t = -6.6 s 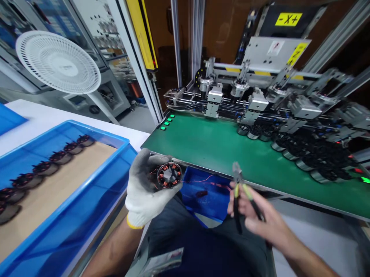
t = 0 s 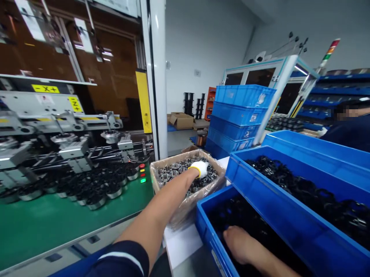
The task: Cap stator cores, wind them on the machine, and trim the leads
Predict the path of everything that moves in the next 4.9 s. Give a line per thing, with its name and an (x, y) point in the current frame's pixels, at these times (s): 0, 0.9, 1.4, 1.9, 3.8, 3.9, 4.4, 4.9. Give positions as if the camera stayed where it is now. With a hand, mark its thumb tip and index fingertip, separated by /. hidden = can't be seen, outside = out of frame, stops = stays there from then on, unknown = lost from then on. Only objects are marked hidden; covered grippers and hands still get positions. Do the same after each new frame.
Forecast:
steel stator core: hidden (145, 234) (136, 268) (141, 270) (123, 267) outside outside outside
black plastic end cap with prongs: hidden (204, 215) outside outside (113, 268) outside outside hidden
black plastic end cap with pins: hidden hidden hidden hidden (169, 259) outside outside outside
left hand: (209, 173)/(207, 167) (126, 225)/(156, 211) (125, 267)/(151, 226) outside/(157, 230) outside/(143, 240) outside/(146, 248) outside/(159, 253) unknown
right hand: (241, 253)/(228, 247) (200, 225)/(201, 215) outside/(143, 266) outside/(145, 271) (174, 260)/(172, 229) outside/(146, 265) outside outside

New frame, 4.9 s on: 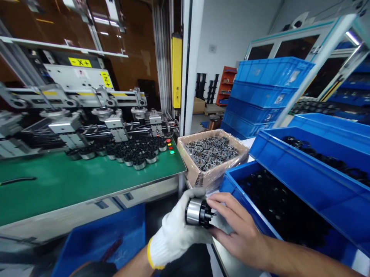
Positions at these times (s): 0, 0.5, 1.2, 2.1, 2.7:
steel stator core: (195, 213) (194, 212) (200, 215) (216, 187) (214, 212)
black plastic end cap with pins: (205, 215) (206, 215) (210, 219) (213, 209) (215, 203)
right hand: (215, 221)/(207, 203) (217, 219)/(207, 206) (227, 217)/(211, 209) (235, 196)/(230, 176) (224, 217)/(223, 203)

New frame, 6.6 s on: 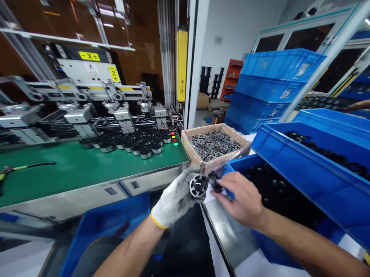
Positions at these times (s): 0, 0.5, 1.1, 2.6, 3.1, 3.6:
steel stator core: (198, 186) (198, 185) (198, 187) (210, 193) (180, 189) (175, 186)
black plastic end cap with prongs: (216, 183) (207, 186) (207, 190) (206, 198) (189, 193) (168, 187)
left hand: (188, 181)/(198, 170) (199, 185)/(203, 169) (196, 187)/(201, 170) (220, 209)/(214, 190) (176, 187)/(184, 167) (184, 203)/(183, 173)
right hand: (214, 185)/(216, 180) (213, 192)/(209, 191) (204, 199)/(208, 178) unknown

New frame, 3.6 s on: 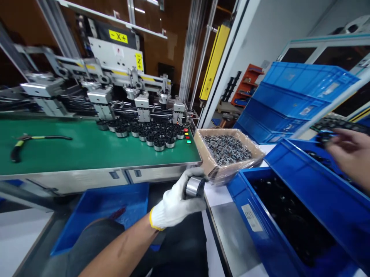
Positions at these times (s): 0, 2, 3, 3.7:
steel stator core: (194, 186) (231, 186) (225, 204) (227, 204)
black plastic end cap with pins: (325, 137) (230, 178) (227, 194) (229, 195)
left hand: (202, 206)/(201, 174) (236, 201)/(230, 181) (225, 228)/(223, 176) (232, 222)/(233, 191)
right hand: (303, 146)/(307, 137) (249, 203)/(253, 185) (234, 209)/(236, 199) (231, 207)/(231, 192)

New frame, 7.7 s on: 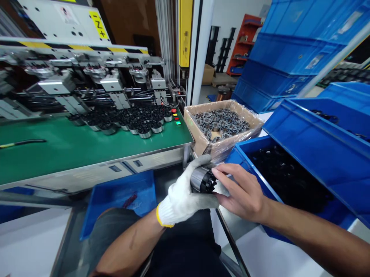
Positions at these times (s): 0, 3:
steel stator core: (198, 179) (183, 173)
black plastic end cap with prongs: (209, 183) (176, 173)
left hand: (218, 203)/(208, 159) (200, 199)/(194, 161)

